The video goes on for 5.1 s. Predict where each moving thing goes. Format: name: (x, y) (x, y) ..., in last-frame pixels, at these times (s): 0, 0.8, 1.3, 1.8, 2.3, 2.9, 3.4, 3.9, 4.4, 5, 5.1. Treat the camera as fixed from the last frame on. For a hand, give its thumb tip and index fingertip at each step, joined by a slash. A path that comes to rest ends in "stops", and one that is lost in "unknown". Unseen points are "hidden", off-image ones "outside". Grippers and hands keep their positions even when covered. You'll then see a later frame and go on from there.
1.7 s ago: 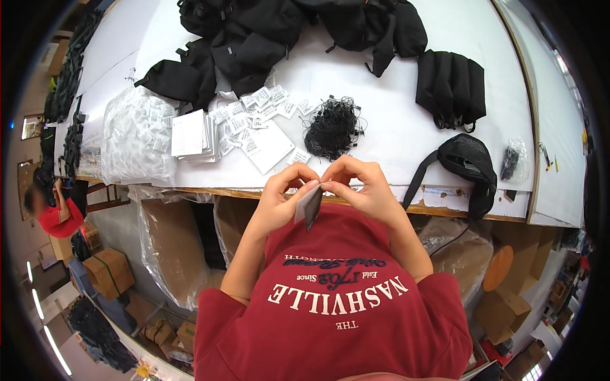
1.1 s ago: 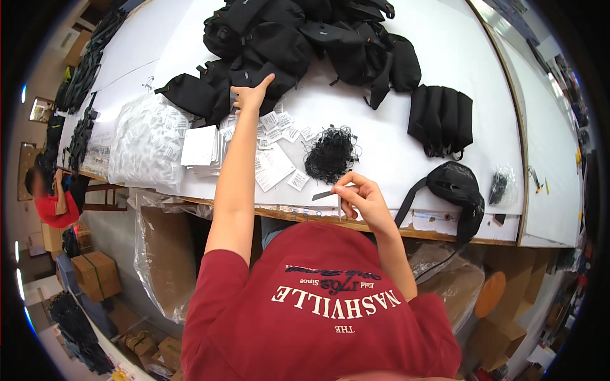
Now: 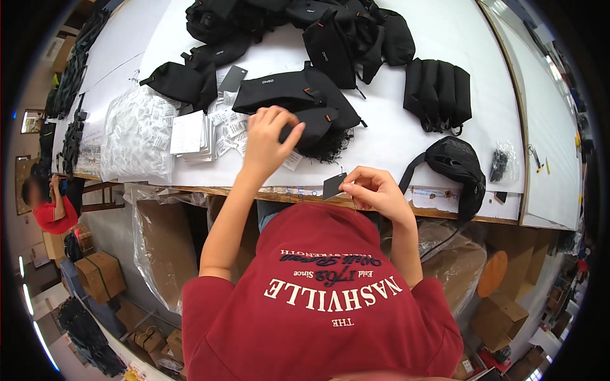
dark hang tag with white card and string: (335, 186) (330, 172) (332, 159) (338, 147) (342, 150) (345, 153) (344, 174) (343, 191) (317, 192) (319, 199) (320, 201)
black zippered pouch: (305, 124) (292, 113) (287, 119) (292, 116) (305, 118) (302, 119) (294, 125) (285, 133) (291, 158) (288, 172) (287, 177)
left hand: (300, 127)/(293, 124) (293, 157)/(292, 147) (286, 151)/(290, 151) (327, 166)/(327, 172) (340, 176)/(335, 182) (337, 181)/(333, 185) (334, 181)/(327, 179) (300, 171)/(296, 150) (285, 172)/(289, 158) (288, 182)/(287, 172) (288, 185)/(289, 177)
right hand: (346, 187)/(344, 190) (316, 157)/(315, 155) (337, 158)/(333, 144) (359, 156)/(357, 149) (360, 161)/(360, 155) (345, 170)/(352, 156) (328, 153)/(329, 148) (315, 130)/(317, 124) (323, 157)/(323, 153) (323, 170)/(320, 161) (322, 169)/(321, 159)

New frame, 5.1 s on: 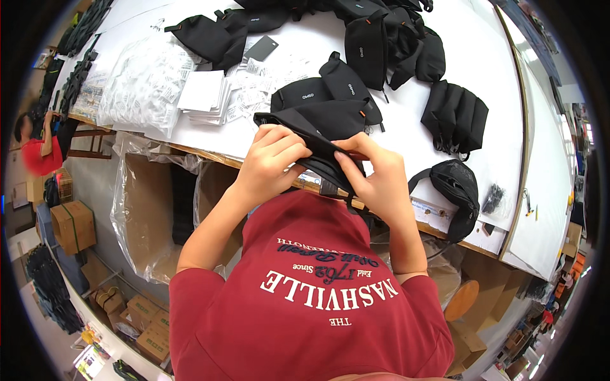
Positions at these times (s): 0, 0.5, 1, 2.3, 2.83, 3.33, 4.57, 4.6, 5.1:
dark hang tag with white card and string: (330, 188) hidden hidden (384, 218) (339, 143) (307, 163) hidden hidden hidden
black zippered pouch: (315, 152) (308, 170) (302, 186) (284, 207) (294, 223) (294, 222) (305, 200) (305, 199) (318, 166)
left hand: (299, 165)/(304, 156) (289, 188)/(297, 176) (284, 198)/(292, 192) (274, 210)/(269, 207) (288, 231)/(287, 225) (287, 230)/(285, 224) (291, 155)/(288, 150) (286, 133)/(283, 131) (297, 126)/(299, 120)
right hand: (340, 156)/(342, 146) (337, 164)/(340, 158) (326, 185)/(328, 178) (380, 209)/(376, 179) (353, 149)/(330, 151) (318, 159)/(308, 173) (318, 216)/(324, 204) (319, 219)/(325, 206) (340, 192)/(344, 185)

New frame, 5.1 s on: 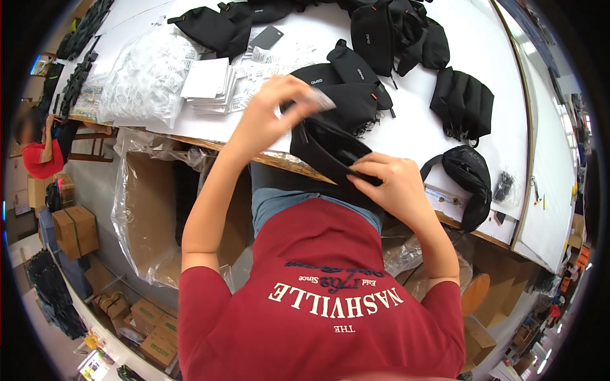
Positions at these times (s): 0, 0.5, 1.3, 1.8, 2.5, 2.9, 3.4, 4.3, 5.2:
black zippered pouch: (331, 150) (317, 121) (337, 168) (345, 179) (335, 184) (329, 187) (314, 147) (326, 148) (339, 178)
left hand: (309, 108)/(311, 102) (308, 117)/(314, 106) (343, 160)/(347, 140) (354, 164)/(362, 150) (341, 135)/(348, 132) (347, 127)/(360, 131) (314, 90)/(327, 100) (268, 114)/(288, 111) (311, 181)/(310, 147)
right hand: (355, 178)/(358, 171) (341, 160)/(352, 157) (377, 121)/(384, 113) (383, 127)/(390, 122) (365, 156)/(370, 143) (362, 146)/(362, 135) (324, 208)/(321, 194) (373, 168)/(376, 150) (373, 180)/(373, 164)

